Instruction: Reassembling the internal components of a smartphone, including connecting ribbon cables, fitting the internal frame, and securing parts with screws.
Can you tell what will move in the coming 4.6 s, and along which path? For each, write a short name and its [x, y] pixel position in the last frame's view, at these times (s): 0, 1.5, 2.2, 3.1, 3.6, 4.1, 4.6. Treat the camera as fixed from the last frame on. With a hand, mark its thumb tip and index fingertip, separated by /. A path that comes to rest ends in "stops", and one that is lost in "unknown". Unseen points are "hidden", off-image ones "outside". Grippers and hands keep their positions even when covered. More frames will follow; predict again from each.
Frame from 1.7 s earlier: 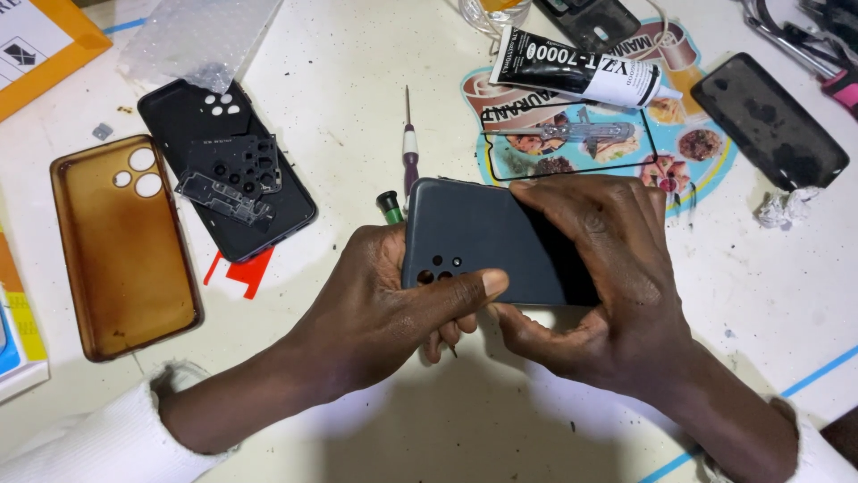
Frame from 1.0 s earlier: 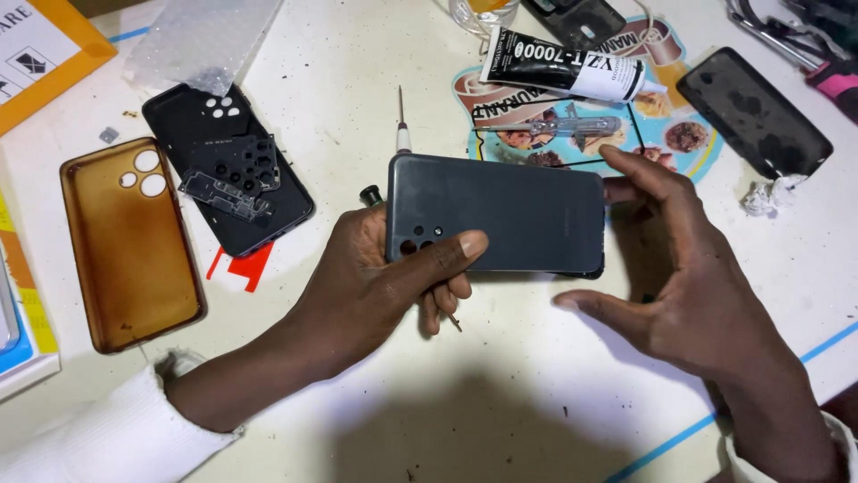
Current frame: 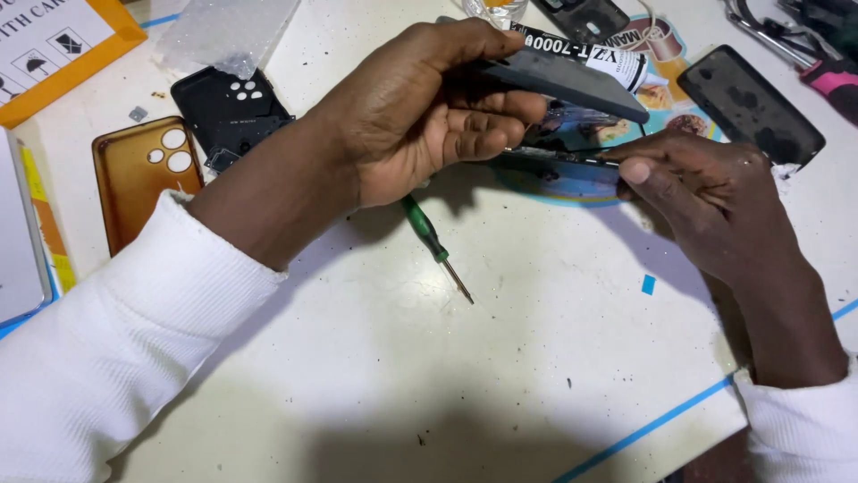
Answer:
dark gray phone back cover: [550, 75] [522, 53] [514, 69] [523, 75] stops
opened smartphone body: [550, 161] [534, 181] [518, 183] [521, 189] [523, 185] [516, 181] [510, 181]
left hand: [506, 40]/[522, 58] [473, 75]/[462, 94] [473, 91]/[446, 140] [487, 94]/[467, 128] [476, 94]/[482, 114] [472, 97]/[483, 113] [480, 91]/[465, 130]
right hand: [632, 165]/[617, 167] [569, 231]/[569, 180] [497, 226]/[491, 163] [500, 226]/[493, 163] [504, 234]/[509, 153] [512, 205]/[518, 165] [514, 204]/[493, 168]

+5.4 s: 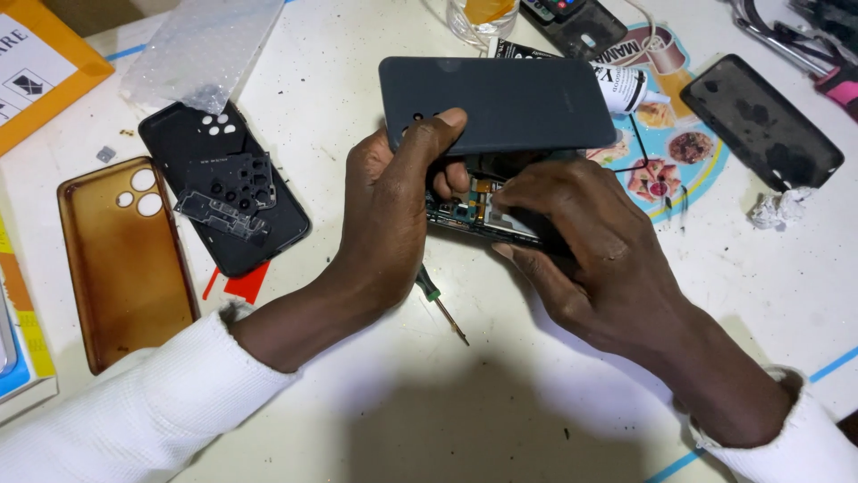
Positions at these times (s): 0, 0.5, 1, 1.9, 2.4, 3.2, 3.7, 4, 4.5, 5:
dark gray phone back cover: [497, 105] [499, 106] [498, 108] [518, 90] [515, 94] [531, 53] [534, 55] [536, 58] [533, 57] [533, 68]
opened smartphone body: [503, 215] [505, 213] [504, 215] [528, 195] [543, 189] [565, 138] [563, 135] [562, 136] [561, 142] [553, 163]
left hand: [456, 117]/[450, 167] [452, 112]/[446, 149] [447, 116]/[458, 159] [507, 101]/[513, 118] [522, 103]/[527, 112] [514, 53]/[509, 74] [517, 53]/[517, 77] [513, 57]/[526, 69] [511, 52]/[515, 68] [510, 55]/[507, 84]
right hand: [503, 243]/[503, 202] [512, 240]/[503, 164] [510, 237]/[501, 160] [524, 214]/[522, 121] [531, 207]/[563, 132] [586, 160]/[573, 113] [564, 158]/[566, 113] [563, 159]/[561, 109] [565, 155]/[563, 109] [563, 175]/[561, 142]

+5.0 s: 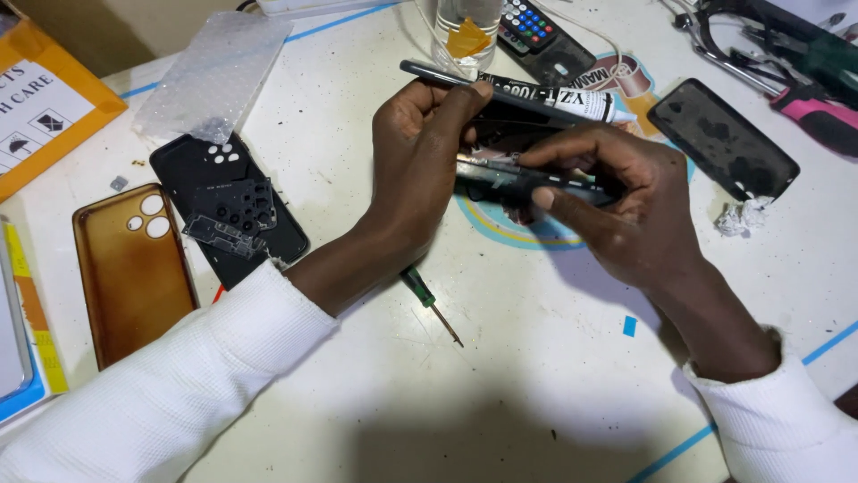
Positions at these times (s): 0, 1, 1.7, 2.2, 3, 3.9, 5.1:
dark gray phone back cover: [501, 98] [478, 150] [470, 144] [358, 100] [340, 92] stops
opened smartphone body: [526, 180] [497, 233] [496, 236] [512, 217] [527, 236] [559, 187] [530, 283]
left hand: [482, 87]/[480, 111] [457, 164]/[459, 188] [443, 149]/[445, 164] [324, 117]/[344, 106] [443, 183]/[454, 153] [499, 230]/[492, 163] [536, 256]/[565, 254]
right hand: [535, 190]/[532, 161] [483, 235]/[471, 209] [485, 231]/[478, 205] [505, 256]/[523, 209] [578, 302]/[570, 215] [575, 272]/[612, 175] [556, 215]/[590, 187]

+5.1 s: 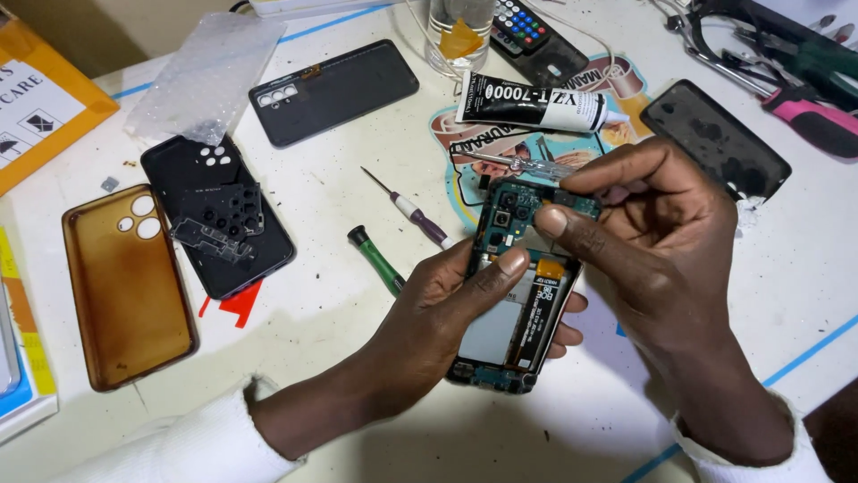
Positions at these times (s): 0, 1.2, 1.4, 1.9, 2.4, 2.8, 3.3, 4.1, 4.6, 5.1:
opened smartphone body: [520, 284] [508, 284] [515, 301] [491, 311] [490, 307] [501, 321] [510, 333] [502, 335] stops
left hand: [525, 257]/[555, 254] [506, 248]/[540, 250] [529, 294]/[564, 266] [536, 346]/[537, 300] [534, 333]/[534, 281] [527, 308]/[550, 273] [524, 297]/[561, 282] [514, 284]/[538, 286] [494, 296]/[551, 315] [485, 295]/[549, 309]
right hand: [546, 215]/[579, 188] [558, 205]/[555, 178] [626, 159]/[571, 157] [604, 169]/[585, 177] [586, 284]/[590, 256] [578, 302]/[588, 267] [554, 288]/[583, 250] [564, 175]/[575, 179] [343, 137]/[347, 137] [251, 215]/[237, 174]

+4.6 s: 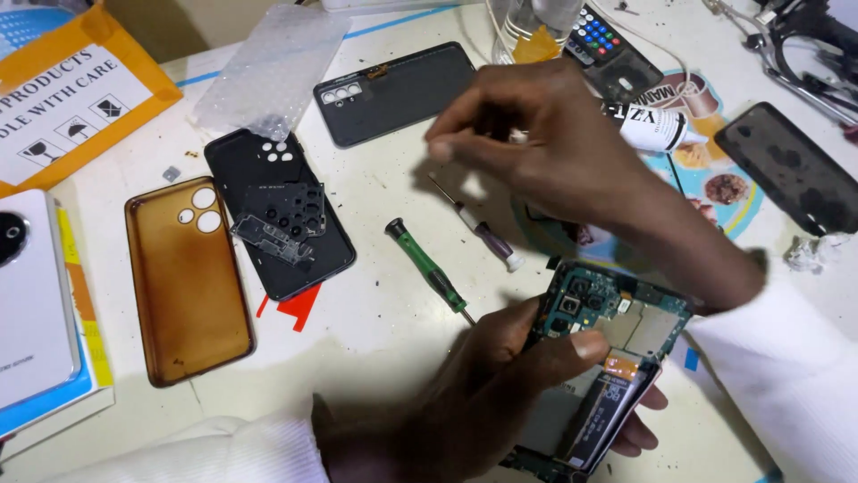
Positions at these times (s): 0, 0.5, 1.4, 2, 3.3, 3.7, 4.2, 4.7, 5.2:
opened smartphone body: [597, 372] [597, 369] [580, 368] [574, 356] [570, 349] [572, 350] stops
black motherboard cover plate: [286, 211] [284, 206] [593, 186] [762, 191] [601, 296] [600, 289] [598, 285] [596, 287] [751, 245]
left hand: [605, 336]/[645, 354] [597, 334]/[642, 346] [595, 322]/[602, 313] [595, 321]/[593, 306] [592, 400]/[593, 287] [599, 391]/[595, 282] [592, 386]/[593, 277] [599, 379]/[594, 288] [596, 387]/[595, 290]
right hand: [431, 148]/[433, 148] [317, 219]/[309, 177] [600, 157]/[591, 96] [765, 180]/[751, 75] [603, 345]/[617, 305] [607, 325]/[625, 278] [593, 319]/[619, 278] [596, 314]/[632, 289] [775, 303]/[821, 237]

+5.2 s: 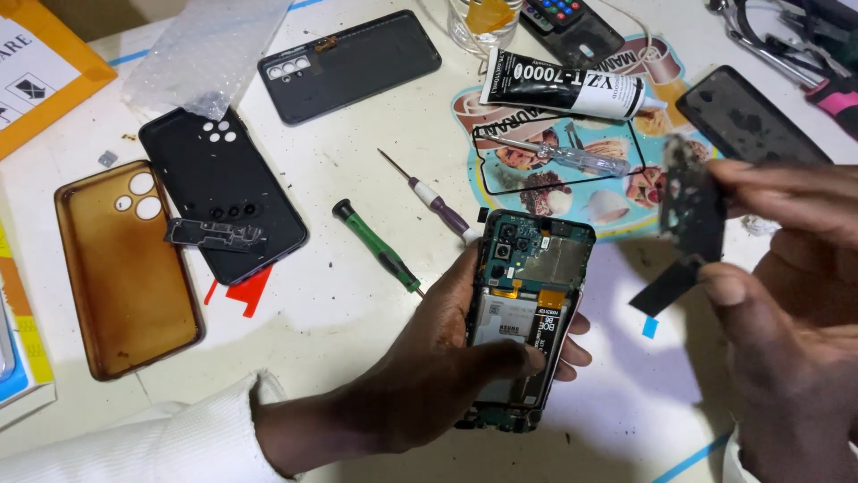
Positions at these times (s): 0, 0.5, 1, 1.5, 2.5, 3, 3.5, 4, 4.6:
black motherboard cover plate: [692, 208] [733, 200] [715, 203] [539, 264] [530, 258] [634, 197] [620, 208] stops
left hand: [539, 360]/[546, 263] [533, 360]/[542, 265] [536, 358]/[541, 263] [550, 345]/[541, 270] [543, 360]/[546, 267] [544, 317]/[542, 269] [538, 281]/[552, 273] [533, 283]/[562, 265] [581, 369]/[563, 277]
right hand: [717, 266]/[763, 196] [769, 264]/[791, 180] [750, 265]/[771, 187] [546, 304]/[600, 249] [539, 289]/[581, 250] [660, 236]/[689, 174] [626, 226]/[650, 197] [584, 319]/[595, 277] [581, 316]/[591, 282]

